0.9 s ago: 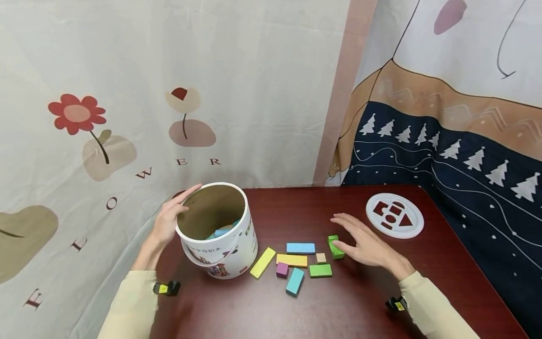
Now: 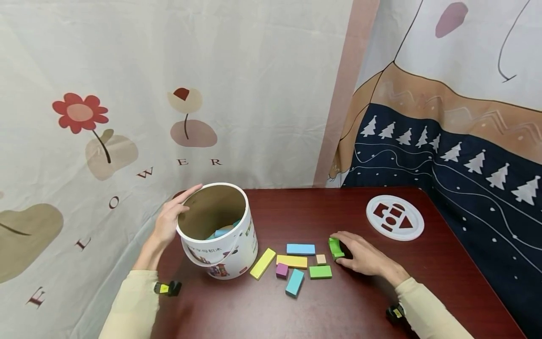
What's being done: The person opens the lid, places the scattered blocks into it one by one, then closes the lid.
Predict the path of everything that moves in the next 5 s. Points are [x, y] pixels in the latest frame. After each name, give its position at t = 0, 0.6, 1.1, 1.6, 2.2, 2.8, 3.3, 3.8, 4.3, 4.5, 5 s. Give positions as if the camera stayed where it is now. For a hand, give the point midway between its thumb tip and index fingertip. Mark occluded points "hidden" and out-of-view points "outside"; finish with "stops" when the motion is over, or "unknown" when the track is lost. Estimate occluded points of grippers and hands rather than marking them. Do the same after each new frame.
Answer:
green arch block: [336, 248] [333, 231] [324, 214] [302, 197] [266, 190] [228, 200] [222, 207] hidden hidden hidden hidden
right hand: [327, 249] [324, 234] [314, 216] [291, 200] [254, 193] [218, 202] [211, 209] [209, 211] [232, 208] [253, 207] [288, 221]

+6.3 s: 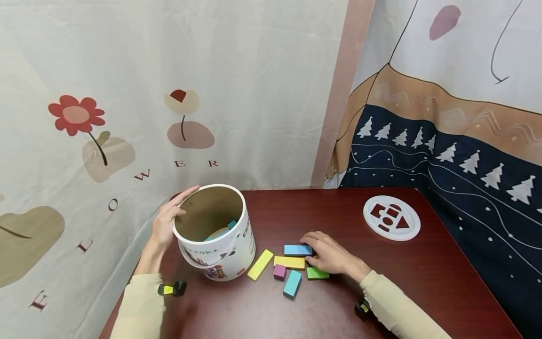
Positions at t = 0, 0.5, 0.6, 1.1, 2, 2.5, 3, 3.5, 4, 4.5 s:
long light blue block: [298, 250] [297, 250] [297, 251] [297, 249] [295, 226] [287, 212] [273, 200] [252, 194] [232, 199] [216, 204]
right hand: [295, 252] [293, 253] [293, 253] [294, 252] [294, 231] [283, 215] [269, 205] [251, 200] [230, 202] [215, 206]

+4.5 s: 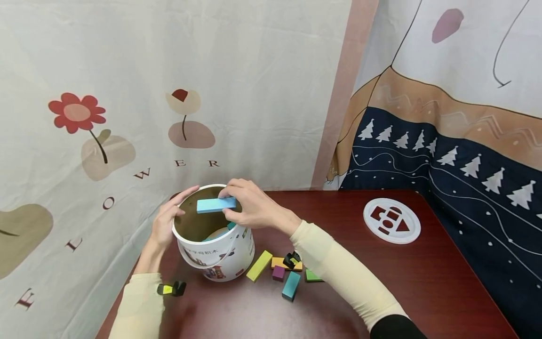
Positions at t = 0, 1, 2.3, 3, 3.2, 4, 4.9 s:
right hand: [214, 207] [203, 209] [277, 223] [302, 252] [305, 258] [307, 265] [305, 257]

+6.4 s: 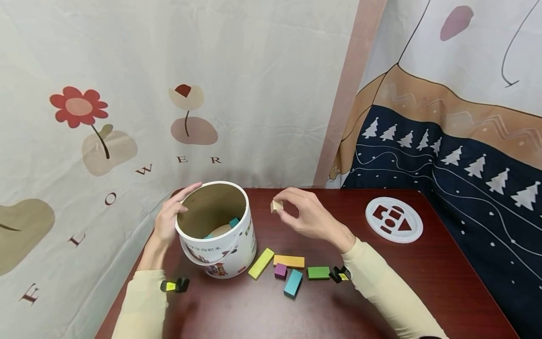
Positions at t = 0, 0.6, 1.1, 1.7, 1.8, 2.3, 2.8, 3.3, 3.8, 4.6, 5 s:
small natural wood cube: [277, 205] [252, 197] [232, 195] [222, 203] [226, 219] hidden hidden hidden hidden hidden hidden
right hand: [268, 209] [242, 200] [224, 197] [212, 201] [211, 202] [207, 207] [209, 207] [223, 210] [257, 228] [300, 261] [309, 271]

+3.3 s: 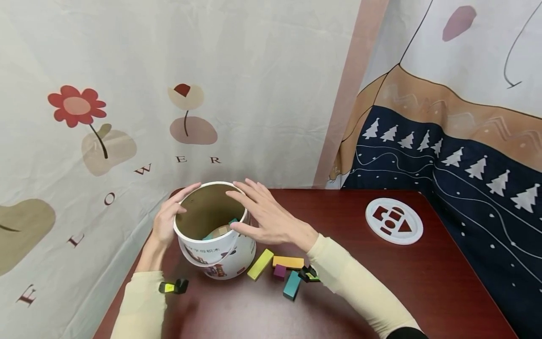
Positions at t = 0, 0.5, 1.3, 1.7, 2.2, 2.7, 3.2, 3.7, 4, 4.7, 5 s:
green rectangular block: [317, 277] [317, 277] [317, 277] [317, 277] [322, 273] [321, 273] [321, 267] [307, 243] [293, 229] [247, 207] [231, 207]
right hand: [223, 211] [257, 229] [299, 263] [308, 272] [310, 277] [310, 277] [310, 271] [295, 247] [281, 232] [239, 209] [223, 208]

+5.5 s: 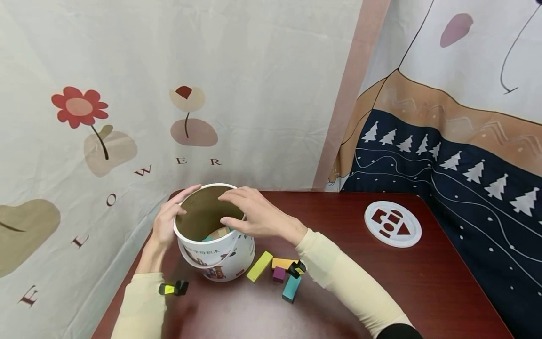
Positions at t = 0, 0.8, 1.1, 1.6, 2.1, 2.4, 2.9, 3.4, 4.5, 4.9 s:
long yellow block: [285, 264] [285, 264] [285, 264] [285, 264] [285, 264] [285, 264] [287, 263] [288, 263] [294, 236] [283, 215]
right hand: [213, 211] [222, 213] [235, 217] [257, 227] [274, 246] [279, 255] [280, 262] [281, 266] [289, 240] [277, 219]

